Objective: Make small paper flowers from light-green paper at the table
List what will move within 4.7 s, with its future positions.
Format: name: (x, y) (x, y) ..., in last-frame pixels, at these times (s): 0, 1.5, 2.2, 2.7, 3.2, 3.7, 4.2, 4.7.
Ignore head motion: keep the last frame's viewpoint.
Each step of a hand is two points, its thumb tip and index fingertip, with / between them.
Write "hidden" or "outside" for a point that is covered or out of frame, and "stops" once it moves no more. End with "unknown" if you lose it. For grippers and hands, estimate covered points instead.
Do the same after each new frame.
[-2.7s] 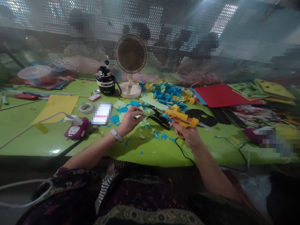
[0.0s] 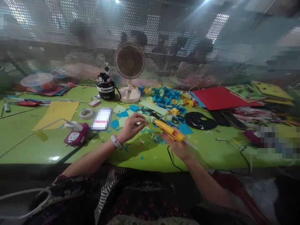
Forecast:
yellow hot glue gun: (170, 131) hidden (200, 124) stops
left hand: (148, 124)/(146, 124) (145, 121)/(143, 122) (144, 118)/(143, 121) (148, 125)/(146, 124) (146, 121)/(142, 120) (145, 120)/(142, 120) (146, 123)/(146, 122) (146, 125)/(146, 125)
right hand: (162, 134)/(165, 135) (188, 123)/(185, 122) (151, 139)/(150, 141) (151, 126)/(149, 127) (153, 122)/(152, 122) (151, 123)/(149, 123) (151, 124)/(149, 125) (151, 125)/(150, 126)

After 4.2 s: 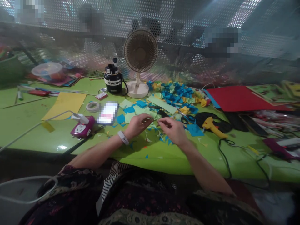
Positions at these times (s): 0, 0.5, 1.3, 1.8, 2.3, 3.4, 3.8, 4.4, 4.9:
left hand: (154, 121)/(153, 120) (154, 123)/(153, 122) (153, 123)/(153, 122) (153, 124)/(153, 123) (155, 124)/(153, 124) (156, 125)/(154, 125) (156, 125)/(154, 125) (156, 126)/(154, 127) (154, 122)/(154, 120)

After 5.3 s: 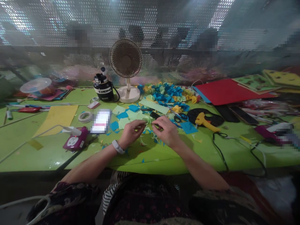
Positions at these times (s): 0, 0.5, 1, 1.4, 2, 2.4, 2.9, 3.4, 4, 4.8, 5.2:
light-green paper flower: (149, 121) (149, 118) (149, 118) (155, 112) (165, 92) stops
left hand: (146, 126)/(147, 124) (144, 126)/(147, 121) (145, 126)/(148, 121) (143, 124)/(147, 118) (143, 125)/(148, 124) (126, 109)/(128, 108) (124, 107)/(125, 106) (121, 106)/(120, 103) (122, 106)/(123, 105) (140, 115)/(146, 119) (148, 127)/(150, 120)
right hand: (154, 124)/(151, 125) (158, 119)/(159, 114) (155, 121)/(155, 121) (162, 115)/(162, 115) (169, 93)/(170, 95) (149, 108)/(149, 109) (142, 113)/(139, 111) (150, 96)/(148, 93) (141, 115)/(141, 118) (148, 124)/(149, 125) (148, 125)/(150, 126)

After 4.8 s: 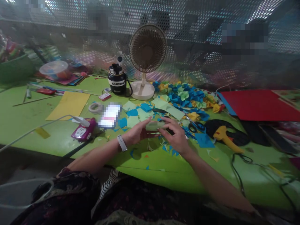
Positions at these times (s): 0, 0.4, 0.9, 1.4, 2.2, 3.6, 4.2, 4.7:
light-green paper piece: (154, 126) (156, 129) (154, 130) (158, 131) (167, 127) (182, 133) (176, 137) (174, 143)
left hand: (153, 117)/(158, 123) (160, 133)/(163, 125) (160, 134)/(163, 124) (160, 133)/(163, 123) (158, 131)/(156, 119) (155, 125)/(151, 114) (157, 128)/(153, 114) (155, 130)/(156, 117)
right hand: (160, 129)/(161, 130) (160, 130)/(162, 131) (160, 131)/(162, 132) (160, 131)/(165, 128) (160, 130)/(163, 130) (166, 128)/(170, 132) (161, 131)/(162, 132) (165, 130)/(169, 133)

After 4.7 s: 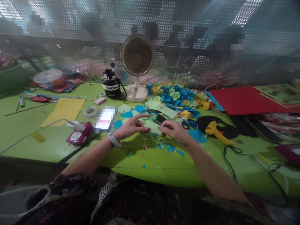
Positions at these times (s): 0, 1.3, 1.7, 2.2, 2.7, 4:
light-green paper piece: (153, 127) (152, 127) (153, 130) (153, 130) (154, 133) (151, 128)
left hand: (149, 129)/(149, 117) (152, 131)/(151, 133) (153, 132)/(154, 134) (153, 131)/(155, 134) (154, 132)/(154, 137) (154, 129)/(149, 133)
right hand: (158, 127)/(162, 130) (154, 131)/(154, 131) (153, 129)/(157, 130) (154, 129)/(157, 130) (155, 128)/(159, 133) (172, 118)/(174, 122)

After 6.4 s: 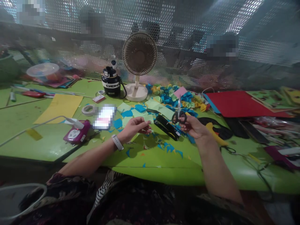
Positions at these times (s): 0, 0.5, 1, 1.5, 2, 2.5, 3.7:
black-handled scissors: (179, 114) (189, 111) (165, 126) (160, 130) stops
pink paper scrap: (180, 92) (178, 97) (175, 108) stops
right hand: (178, 120)/(180, 118) (192, 104)/(183, 113) (159, 133)/(165, 130) (154, 138)/(161, 134) (154, 137)/(163, 134) stops

